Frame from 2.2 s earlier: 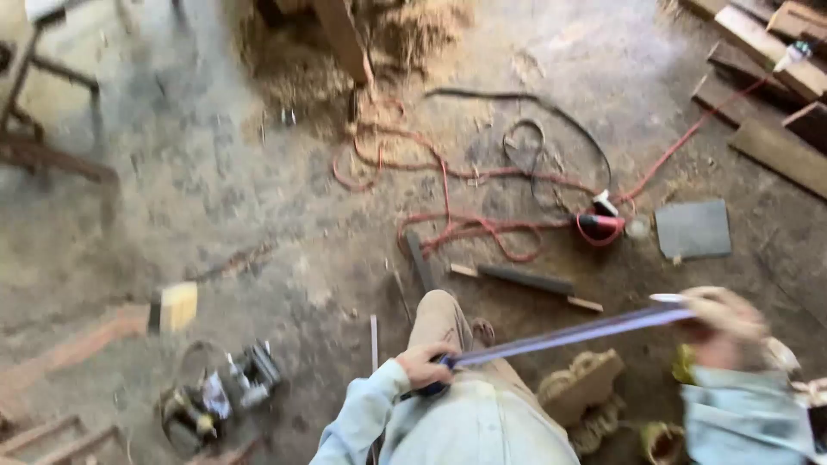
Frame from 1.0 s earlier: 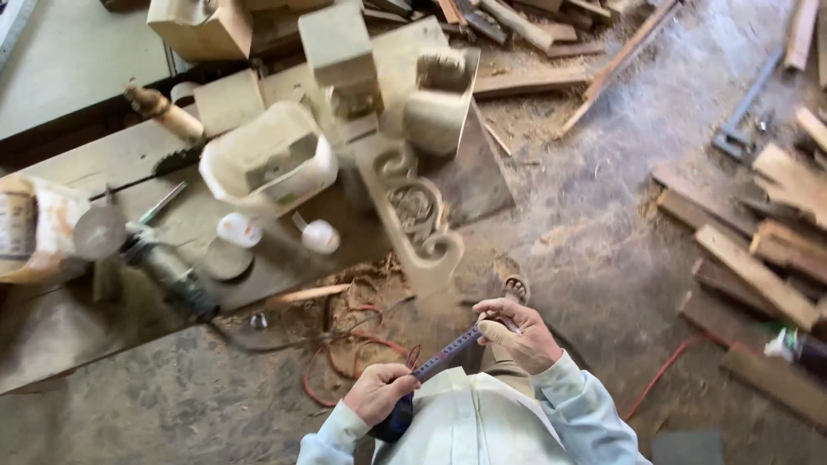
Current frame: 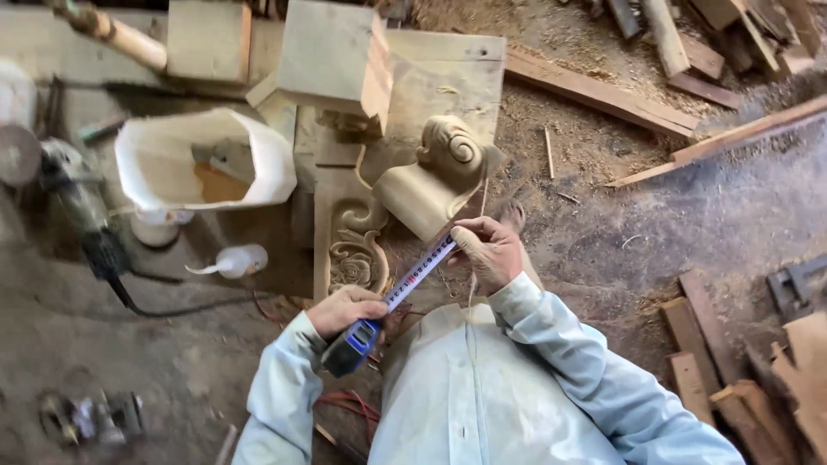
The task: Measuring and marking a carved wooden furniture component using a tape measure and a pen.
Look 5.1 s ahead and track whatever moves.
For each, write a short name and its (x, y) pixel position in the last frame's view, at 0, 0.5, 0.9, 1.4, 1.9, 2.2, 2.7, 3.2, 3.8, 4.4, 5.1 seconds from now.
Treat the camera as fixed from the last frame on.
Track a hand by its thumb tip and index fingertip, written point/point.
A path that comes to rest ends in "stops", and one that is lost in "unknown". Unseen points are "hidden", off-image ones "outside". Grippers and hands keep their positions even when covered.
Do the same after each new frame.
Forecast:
blue and black tape measure: (351, 347) (347, 333) (351, 333) (350, 332) (357, 327) (358, 326) (359, 326) (359, 326) (360, 324) (359, 324) (340, 396)
left hand: (392, 311)/(385, 328) (385, 302)/(384, 317) (388, 301)/(387, 318) (388, 301)/(387, 316) (393, 293)/(391, 311) (393, 293)/(391, 311) (394, 293)/(392, 311) (395, 293)/(393, 310) (395, 290)/(393, 308) (395, 289)/(391, 307) (347, 355)/(361, 358)
right hand: (453, 229)/(455, 226) (454, 219)/(458, 224) (456, 217)/(461, 221) (463, 223)/(459, 219) (470, 221)/(465, 215) (470, 221)/(464, 213) (472, 220)/(465, 214) (471, 220)/(464, 213) (471, 218)/(465, 212) (472, 220)/(467, 214) (423, 281)/(406, 281)

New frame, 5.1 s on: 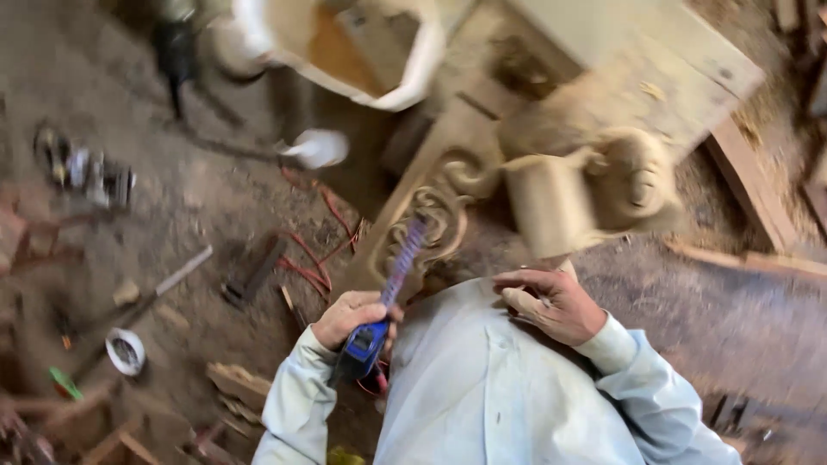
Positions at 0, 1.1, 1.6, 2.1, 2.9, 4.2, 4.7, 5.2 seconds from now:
blue and black tape measure: (364, 346) (410, 344) (410, 343) (416, 361) (444, 291) (458, 295) stops
blue and white ballpoint pen: hidden (436, 219) (435, 215) (507, 298) (591, 298) stops
left hand: (388, 312)/(398, 320) (388, 315)/(402, 309) (390, 314)/(401, 307) (440, 318)/(441, 329) (499, 279)/(486, 281) (508, 280)/(511, 285) stops
right hand: (505, 294)/(487, 283) (438, 270)/(414, 259) (446, 267)/(417, 259) (495, 355)/(486, 351) (564, 272)/(574, 251) stops

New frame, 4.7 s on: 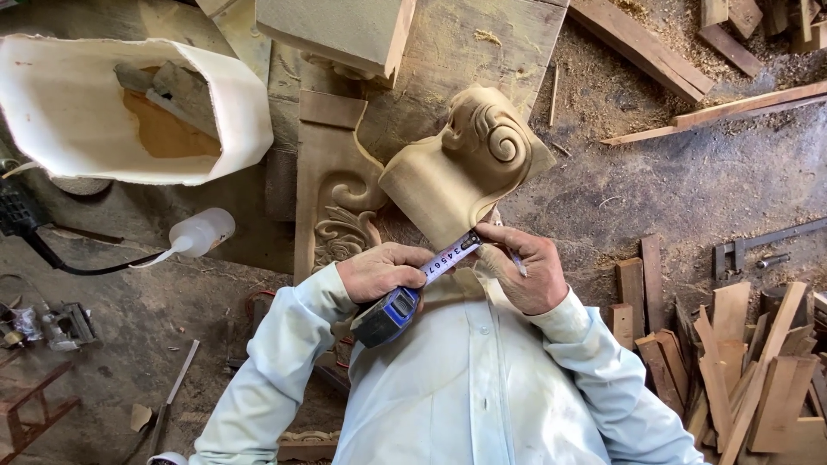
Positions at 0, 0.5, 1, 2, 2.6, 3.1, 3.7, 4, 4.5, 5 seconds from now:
blue and white ballpoint pen: (517, 262) (516, 262) (520, 257) (521, 255) (523, 254) (588, 235) (594, 209) (580, 211) (568, 224) (548, 225)
right hand: (474, 248)/(476, 224) (476, 246)/(477, 224) (482, 243)/(482, 222) (485, 240)/(485, 218) (487, 239)/(487, 217) (592, 219)/(564, 221) (570, 226)/(657, 162) (573, 228)/(582, 184) (529, 218)/(536, 205) (511, 215)/(510, 211)

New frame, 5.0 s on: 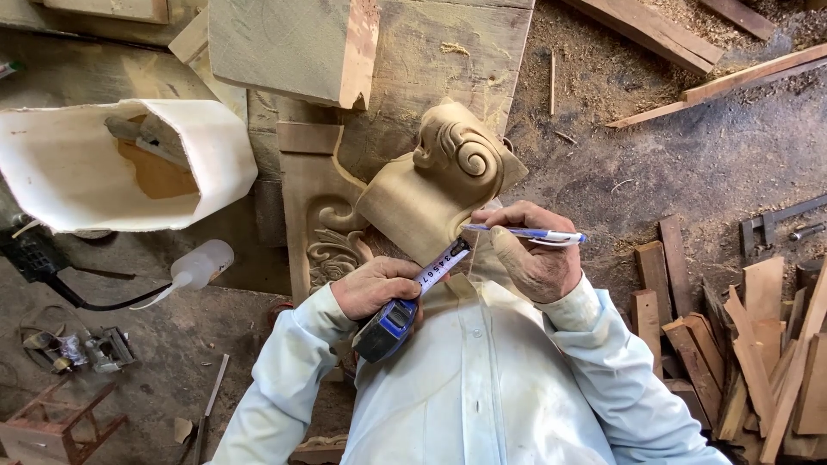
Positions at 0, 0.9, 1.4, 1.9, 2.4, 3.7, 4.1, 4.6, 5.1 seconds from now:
blue and white ballpoint pen: (525, 234) (519, 237) (525, 232) (525, 232) (524, 230) (531, 249) stops

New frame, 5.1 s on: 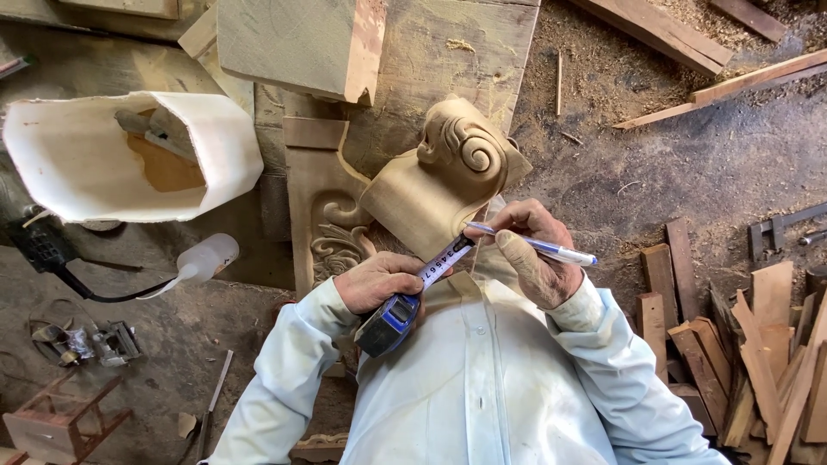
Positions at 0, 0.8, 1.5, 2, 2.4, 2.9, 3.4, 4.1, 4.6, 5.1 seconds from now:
blue and black tape measure: (389, 324) (382, 329) (386, 329) (389, 324) (389, 323) (389, 323) (390, 322) (391, 324) (388, 325) (326, 385)
blue and white ballpoint pen: (532, 243) (525, 248) (525, 249) (532, 246) (531, 244) (532, 243) (532, 244) (531, 246) (542, 244) (472, 305)
left hand: (426, 288)/(422, 296) (416, 290)/(421, 293) (420, 290)/(422, 295) (425, 288)/(423, 294) (426, 289)/(422, 296) (424, 287)/(422, 295) (426, 289)/(424, 298) (426, 287)/(419, 294) (425, 289)/(416, 297) (349, 346)/(361, 343)
right hand: (494, 231)/(487, 228) (482, 240)/(472, 239) (485, 239)/(475, 234) (496, 236)/(487, 231) (494, 234)/(485, 229) (495, 230)/(486, 225) (500, 228)/(493, 223) (500, 233)/(495, 229) (506, 230)/(496, 217) (427, 300)/(431, 286)

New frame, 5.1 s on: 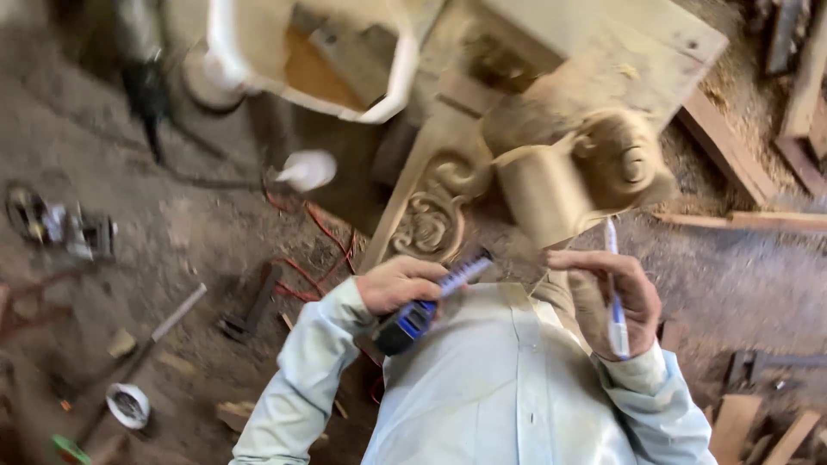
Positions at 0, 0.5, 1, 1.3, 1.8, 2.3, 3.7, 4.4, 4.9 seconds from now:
blue and black tape measure: (406, 325) (344, 335) (356, 365) (345, 350) (364, 347) (342, 336) (338, 332) (339, 329) (345, 334)
blue and white ballpoint pen: (615, 289) (449, 296) (481, 289) (471, 352) (461, 352) (449, 332) (452, 354) (469, 365) (466, 363)
left hand: (442, 296)/(453, 298) (340, 307)/(339, 302) (381, 335)/(383, 342) (379, 345)/(373, 358) (398, 329)/(399, 335) (386, 325)/(375, 327) (374, 333)/(379, 335) (376, 327)/(382, 330) (382, 326)/(388, 329)
right hand: (564, 273)/(572, 261) (438, 326)/(430, 293) (448, 292)/(457, 275) (446, 340)/(457, 343) (434, 336)/(449, 341) (428, 321)/(443, 318) (436, 331)/(439, 317) (455, 339)/(447, 326) (453, 335)/(448, 327)

